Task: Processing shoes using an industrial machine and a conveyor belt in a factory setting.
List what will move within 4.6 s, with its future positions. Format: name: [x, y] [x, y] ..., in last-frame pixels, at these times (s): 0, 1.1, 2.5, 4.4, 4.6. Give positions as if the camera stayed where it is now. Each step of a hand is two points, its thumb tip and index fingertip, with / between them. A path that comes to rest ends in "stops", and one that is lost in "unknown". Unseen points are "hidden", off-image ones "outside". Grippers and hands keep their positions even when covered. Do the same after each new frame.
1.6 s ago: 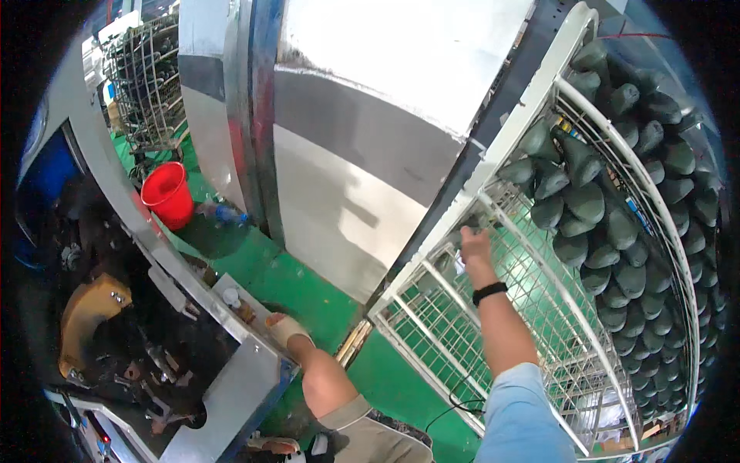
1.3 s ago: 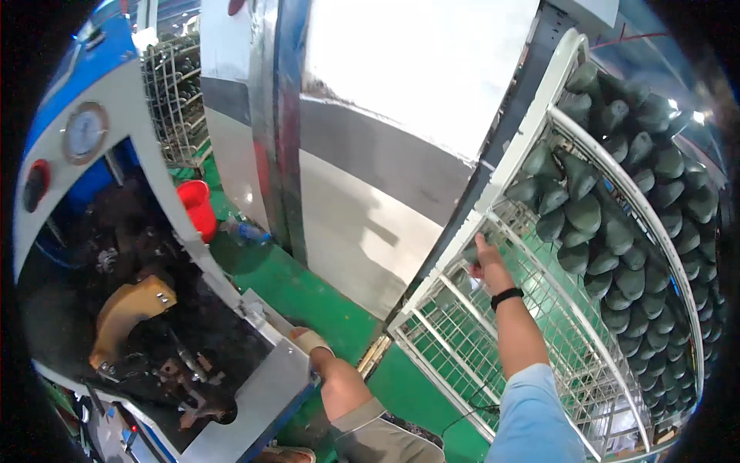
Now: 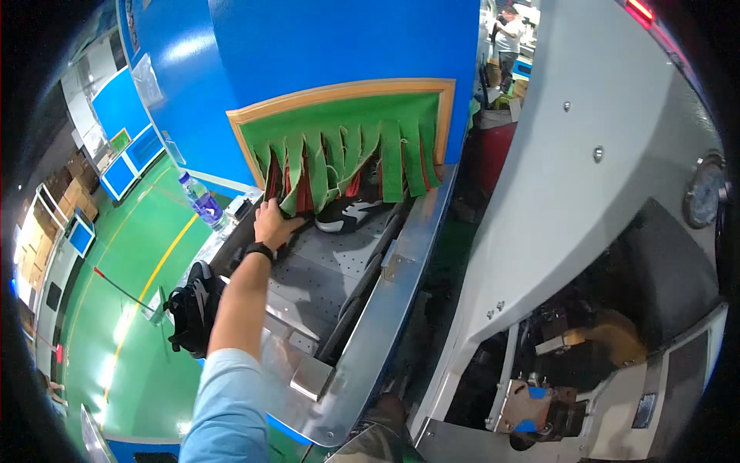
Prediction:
black and white sneaker: [289, 226] outside [610, 445] outside outside
green shoe last: hidden outside [594, 389] hidden hidden
left hand: [298, 222]/[278, 203] outside outside outside outside
right hand: outside outside [611, 435]/[672, 379] unknown

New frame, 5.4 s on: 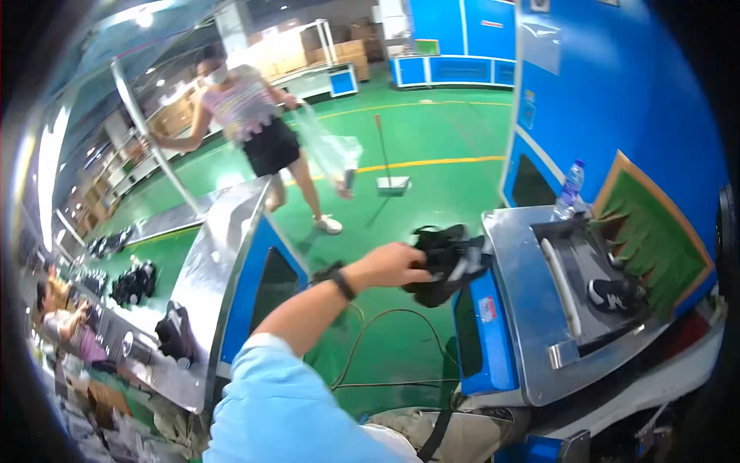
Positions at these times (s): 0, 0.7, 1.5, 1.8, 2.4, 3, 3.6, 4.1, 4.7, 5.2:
black and white sneaker: [615, 294] [615, 294] [623, 287] [613, 294] outside hidden hidden hidden outside outside
left hand: [435, 276]/[425, 267] [204, 255]/[199, 262] [610, 299]/[610, 275] [598, 308]/[602, 283] outside outside outside outside outside outside

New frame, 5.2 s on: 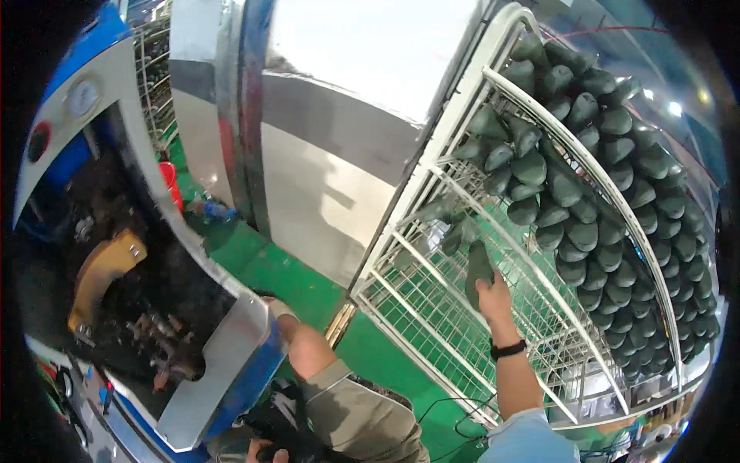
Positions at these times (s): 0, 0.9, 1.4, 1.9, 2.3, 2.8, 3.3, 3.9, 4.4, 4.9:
black and white sneaker: hidden hidden hidden [99, 450] [239, 455] [207, 375] [140, 314] [150, 301] [288, 459] [291, 446]
green shoe last: [478, 272] hidden hidden hidden hidden hidden hidden hidden hidden [482, 252]
green shoe last: hidden hidden hidden hidden outside [109, 422] [85, 418] hidden [105, 417] [197, 362]
right hand: [480, 281]/[492, 271] [409, 254]/[408, 240] [348, 329]/[334, 320] [275, 427]/[257, 404] [254, 444]/[229, 419] [215, 386]/[179, 281] [116, 310]/[112, 248] [127, 307]/[88, 239] outside/[284, 460] [270, 396]/[242, 326]

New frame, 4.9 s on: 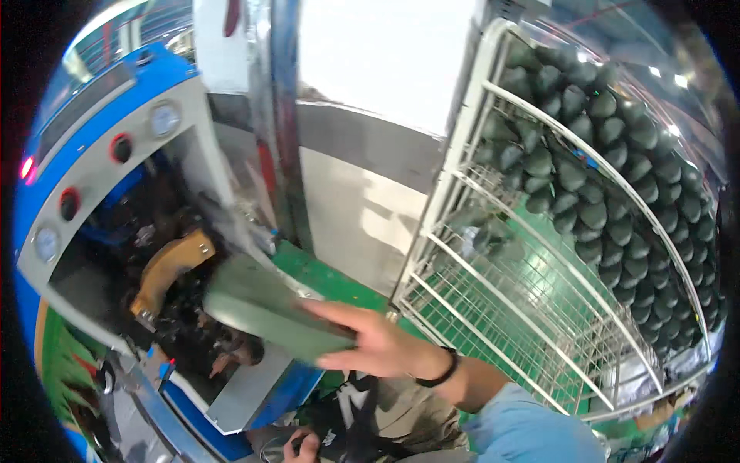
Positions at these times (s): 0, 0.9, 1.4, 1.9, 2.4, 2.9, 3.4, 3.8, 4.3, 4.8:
black and white sneaker: [335, 426] [337, 443] outside outside outside outside hidden hidden hidden hidden
green shoe last: [275, 310] [503, 257] [514, 265] [527, 274] stops
left hand: [313, 435]/[316, 427] outside unknown
right hand: [324, 360]/[304, 301] [532, 274]/[533, 267] [381, 326]/[377, 313] [346, 388]/[341, 384] [351, 380]/[346, 376] [351, 381]/[346, 376] [339, 374]/[331, 371] [324, 368]/[321, 363] [341, 363]/[336, 356] [363, 363]/[360, 359]

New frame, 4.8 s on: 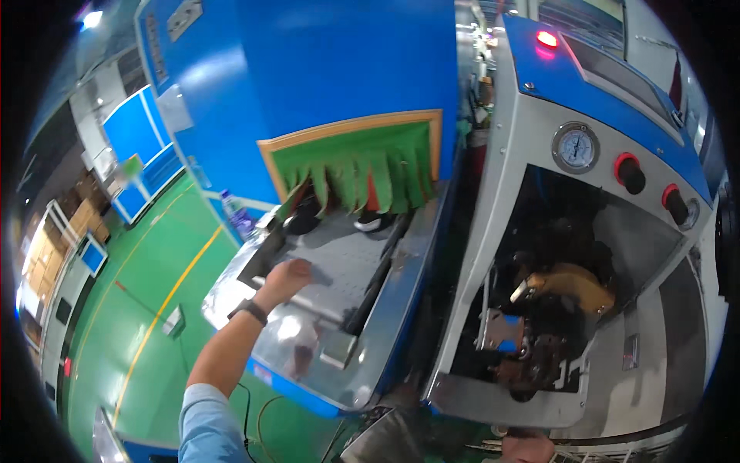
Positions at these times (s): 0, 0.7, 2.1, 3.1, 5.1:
black and white sneaker: [371, 220] [356, 242] outside [588, 346] outside
left hand: [311, 277]/[310, 266] [350, 257]/[339, 228] outside [465, 453]/[460, 456] outside
right hand: outside/[520, 461] [507, 456]/[513, 450] outside/[548, 452] [576, 322]/[603, 269] unknown

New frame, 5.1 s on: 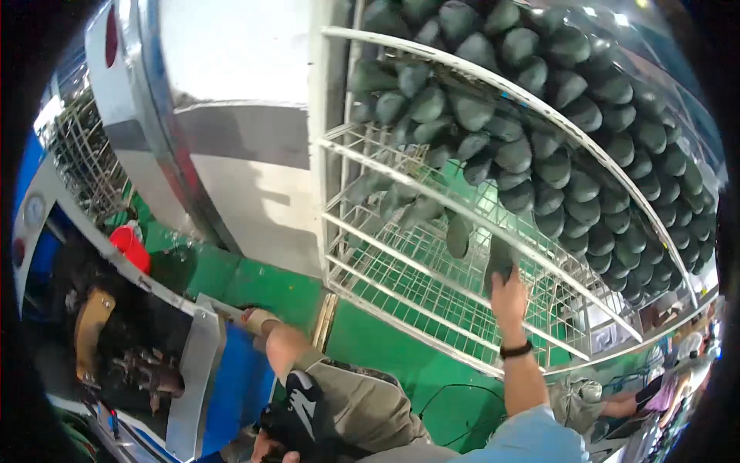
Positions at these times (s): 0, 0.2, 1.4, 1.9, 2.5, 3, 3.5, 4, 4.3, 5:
black and white sneaker: hidden hidden hidden hidden hidden [255, 442] [230, 399] [131, 343] [127, 334] [134, 394]
green shoe last: [498, 262] [488, 255] hidden hidden hidden hidden hidden hidden hidden [460, 283]
green shoe last: hidden hidden hidden hidden hidden [239, 450] [198, 401] [166, 393] [143, 386] [84, 357]
right hand: [493, 276]/[510, 269] [488, 251]/[493, 248] [326, 300]/[340, 304] [307, 346]/[318, 345] [264, 414]/[238, 396] [266, 423]/[248, 409] [238, 378]/[215, 350] [109, 356]/[91, 310] [106, 342]/[88, 300] [169, 422]/[119, 393]

